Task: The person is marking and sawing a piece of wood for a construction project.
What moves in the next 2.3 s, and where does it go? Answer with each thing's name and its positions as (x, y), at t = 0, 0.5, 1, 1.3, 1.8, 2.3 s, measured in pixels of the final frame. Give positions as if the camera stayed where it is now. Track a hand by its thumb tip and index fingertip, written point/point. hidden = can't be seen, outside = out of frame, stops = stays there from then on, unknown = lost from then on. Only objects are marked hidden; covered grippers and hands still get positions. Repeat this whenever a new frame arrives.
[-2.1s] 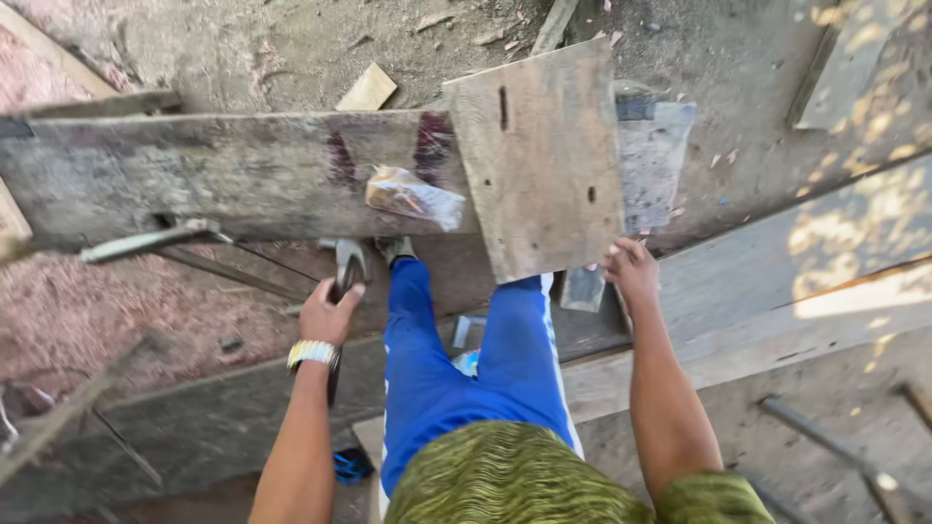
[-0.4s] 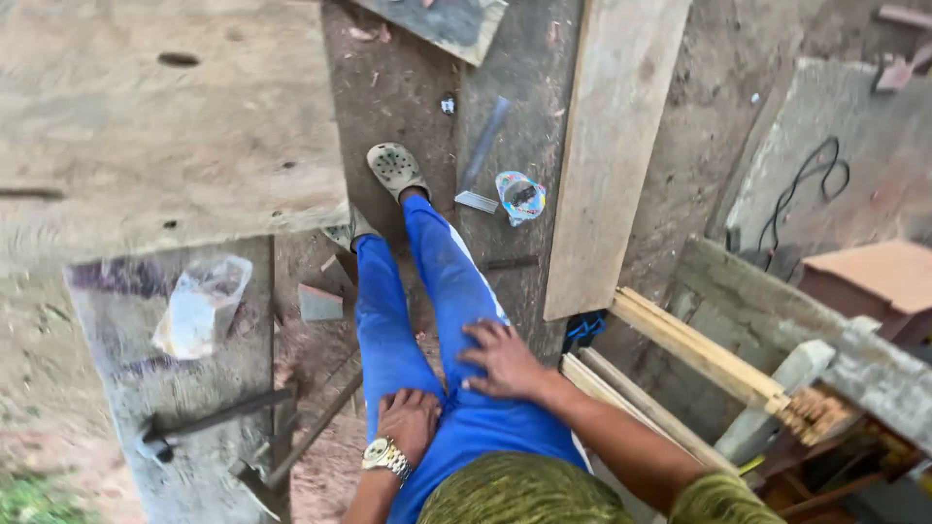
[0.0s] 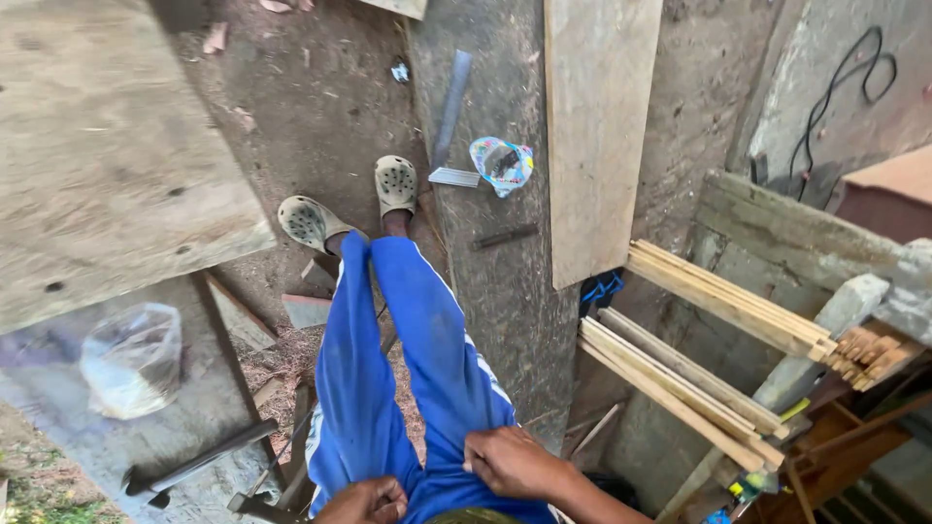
metal try square: (449, 124) (449, 124) (440, 127) (410, 209) (362, 355) (273, 518)
left hand: (398, 504)/(394, 503) (387, 327)/(388, 324) (412, 287)/(412, 285) (386, 286)/(385, 276) (387, 418)/(371, 392) (298, 496)/(300, 496)
right hand: (469, 457)/(471, 454) (467, 228)/(477, 211) (415, 164)/(434, 159) (424, 236)/(420, 236) (417, 371)/(430, 365) (88, 373)/(63, 355)

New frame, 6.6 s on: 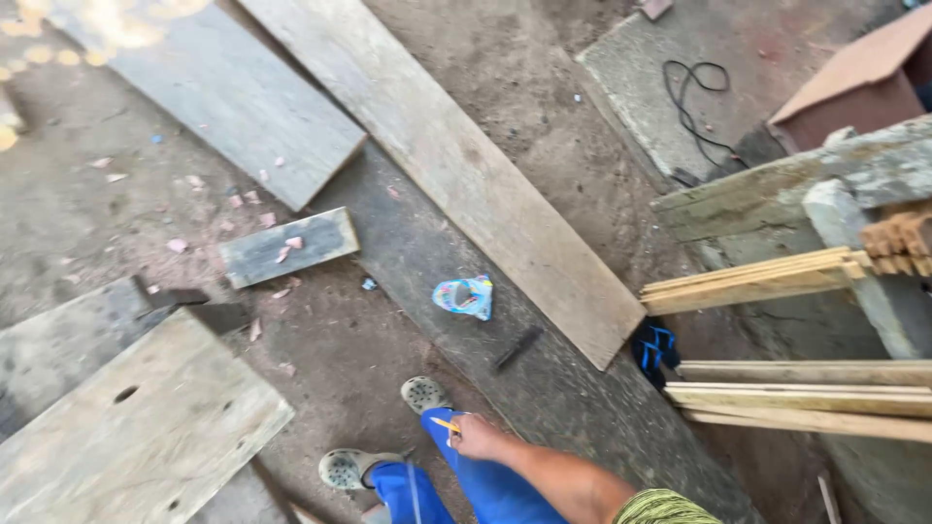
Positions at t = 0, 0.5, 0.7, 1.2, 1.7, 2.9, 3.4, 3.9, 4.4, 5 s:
yellow pencil: (446, 425) (382, 504) (376, 513) (389, 478) (335, 363) (275, 362) (330, 405) (364, 439) (342, 455) (340, 453)
short wide wooden board with holes: (138, 429) (138, 429) (138, 429) (138, 429) (138, 429) (138, 429) (208, 470) (237, 438) (214, 434) (213, 444)
right hand: (451, 439)/(454, 435) outside/(394, 516) outside (391, 491)/(396, 483) (329, 385)/(333, 384) (270, 387)/(273, 365) (322, 427)/(329, 414) (354, 460)/(370, 460) (335, 470)/(353, 468) (334, 476)/(342, 467)

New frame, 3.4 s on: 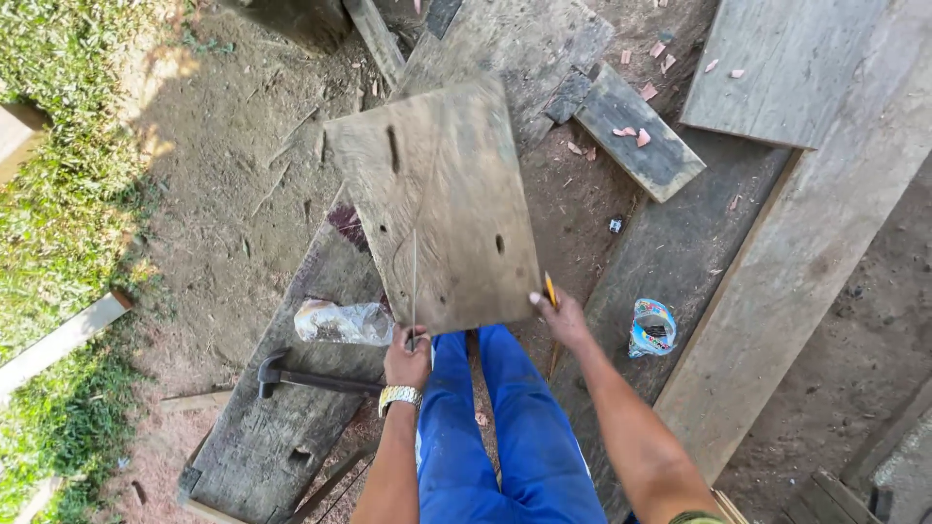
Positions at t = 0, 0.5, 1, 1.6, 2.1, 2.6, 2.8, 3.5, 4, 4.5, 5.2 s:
metal try square: (414, 291) (407, 276) (290, 311) (313, 272) (194, 426) (248, 490) (172, 511) (399, 266) (438, 299) stops
clear plastic bag: (344, 322) (344, 322) (344, 322) (343, 310) (241, 428) (229, 453) (223, 441) stops
yellow pencil: (550, 291) (535, 338) (514, 327) (521, 328) (495, 339) (488, 328) (496, 330) (530, 342) (525, 341) (523, 338) (485, 333)
short wide wooden board with holes: (440, 208) (483, 221) (472, 199) (462, 208) (450, 204) (438, 211) (443, 209) (464, 213) (479, 211) (464, 219) (464, 219)
left hand: (425, 336)/(422, 331) (420, 316)/(419, 313) (322, 359)/(302, 352) (307, 327)/(297, 313) (230, 454)/(219, 460) (257, 485)/(227, 483) (201, 484)/(186, 501) (348, 290)/(352, 270) (396, 304)/(423, 283) (394, 300)/(424, 280) (399, 295)/(425, 277)
right hand: (532, 297)/(537, 291) (514, 340)/(518, 352) (497, 327)/(508, 343) (500, 333)/(504, 332) (477, 347)/(481, 343) (475, 341)/(478, 336) (479, 340)/(482, 338) (513, 345)/(511, 338) (507, 342)/(510, 331) (505, 340)/(509, 330) (486, 345)/(486, 327)

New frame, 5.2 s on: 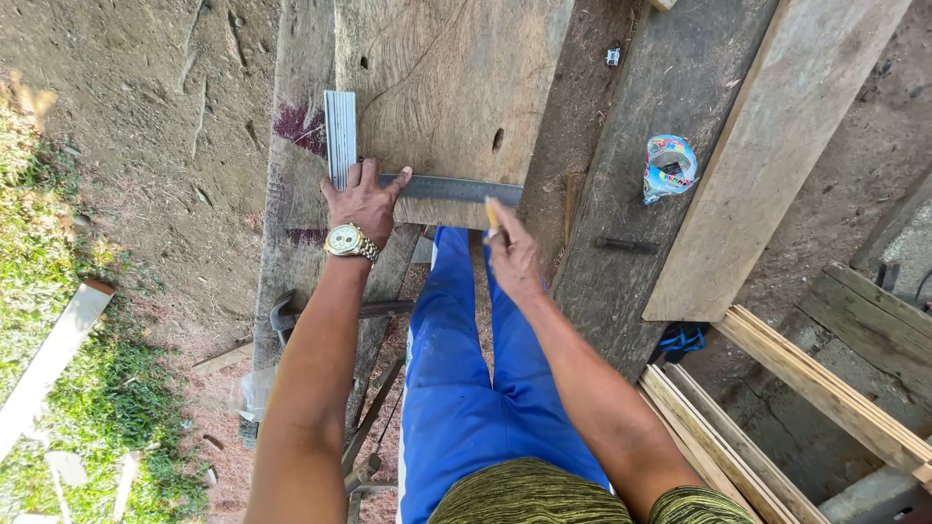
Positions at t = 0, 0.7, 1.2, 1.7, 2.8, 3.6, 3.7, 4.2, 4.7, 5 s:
metal try square: (430, 188) (432, 186) (433, 183) (428, 189) (426, 188) (428, 189) (427, 188) (421, 195) (190, 322) outside
yellow pencil: (494, 217) (459, 242) (453, 230) (446, 230) (447, 224) (444, 226) (444, 225) (465, 246) (509, 236) (491, 246)
left hand: (383, 199)/(407, 170) (381, 201)/(407, 170) (382, 201)/(407, 170) (382, 198)/(403, 170) (382, 198)/(402, 171) (382, 197)/(402, 170) (381, 198)/(402, 171) (370, 212)/(389, 180) (226, 376)/(185, 370) outside
right hand: (498, 231)/(493, 210) (443, 236)/(447, 227) (442, 230)/(438, 216) (439, 230)/(438, 213) (437, 225)/(435, 212) (435, 227)/(434, 212) (435, 226)/(434, 212) (452, 238)/(440, 225) (482, 229)/(482, 228) (465, 247)/(468, 245)

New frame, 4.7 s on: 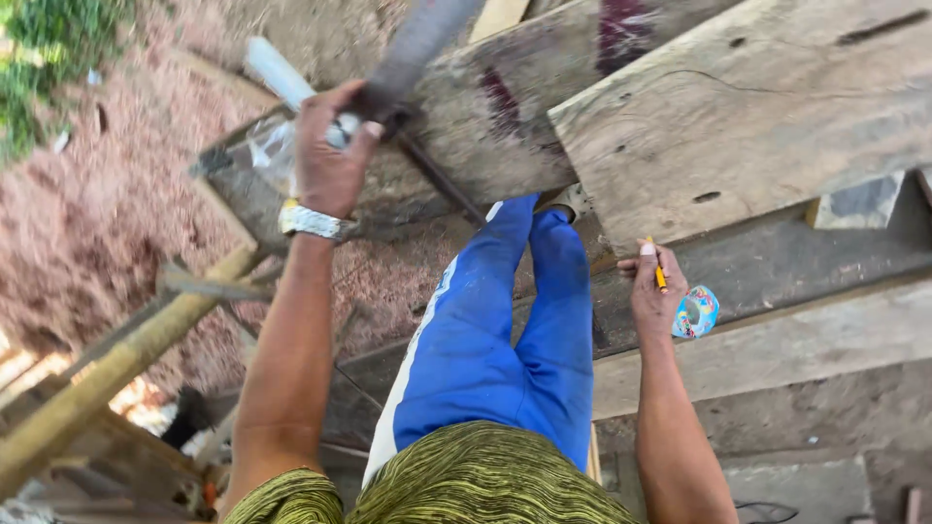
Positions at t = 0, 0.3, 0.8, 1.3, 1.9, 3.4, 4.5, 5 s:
metal try square: (408, 58) (178, 216) (326, 369) (405, 383) hidden (360, 405) (456, 321) (484, 298)
yellow pencil: (658, 271) (646, 266) (641, 281) (600, 278) (284, 291) outside outside outside
wooden frame bow saw: (233, 298) (233, 298) (233, 298) (233, 298) (233, 298) (324, 501) (811, 512) (928, 463)
left hand: (373, 133)/(356, 90) (218, 274)/(183, 258) (377, 393)/(365, 387) (425, 434)/(419, 412) (424, 472)/(434, 469) (375, 437)/(384, 423) (433, 359)/(442, 353) (453, 342)/(451, 336)
right hand: (649, 246)/(638, 243) (629, 247)/(621, 244) (614, 275)/(614, 274) (574, 277)/(576, 274) (270, 309)/(271, 279) outside/(439, 521) outside (884, 500)/(886, 496)

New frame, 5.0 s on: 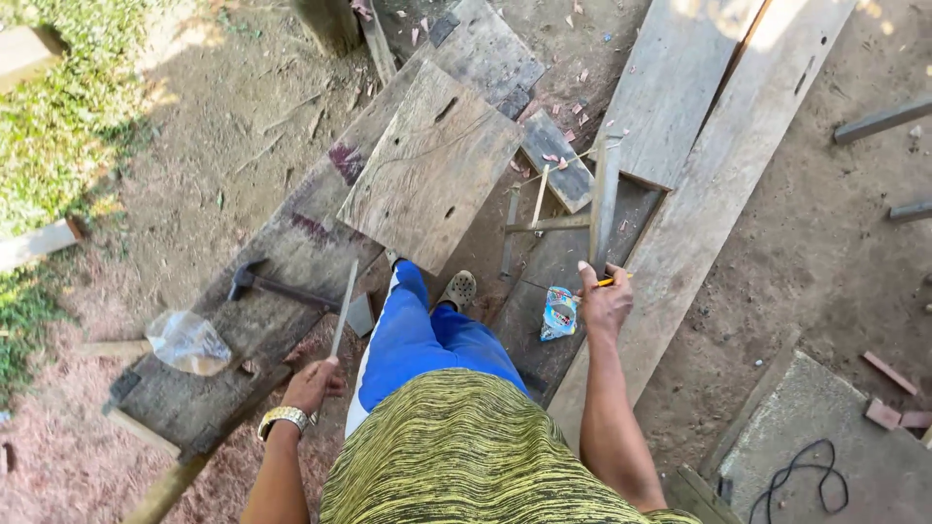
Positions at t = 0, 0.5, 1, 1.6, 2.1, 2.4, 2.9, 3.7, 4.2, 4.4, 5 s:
metal try square: (342, 320) (306, 235) (340, 273) (399, 192) (478, 96) stops
yellow pencil: (606, 282) (665, 146) (562, 23) (587, 64) (537, 160) (532, 153) (533, 153) (532, 151) (517, 136) (484, 118) (480, 111)
wooden frame bow saw: (561, 223) (607, 56) outside outside stops
left hand: (333, 358)/(339, 366) (291, 270)/(293, 278) (331, 304)/(316, 297) (372, 207)/(366, 192) (441, 83)/(458, 75) (448, 79)/(464, 76) (451, 77)/(468, 75) stops
right hand: (587, 263)/(600, 266) (625, 132)/(650, 132) (538, 33)/(556, 16) (568, 58)/(576, 50) (527, 151)/(533, 145) (521, 145)/(528, 138) (522, 144)/(526, 137) (520, 143)/(527, 137) (514, 123)/(521, 121) (485, 110)/(488, 109) (477, 106)/(481, 99)

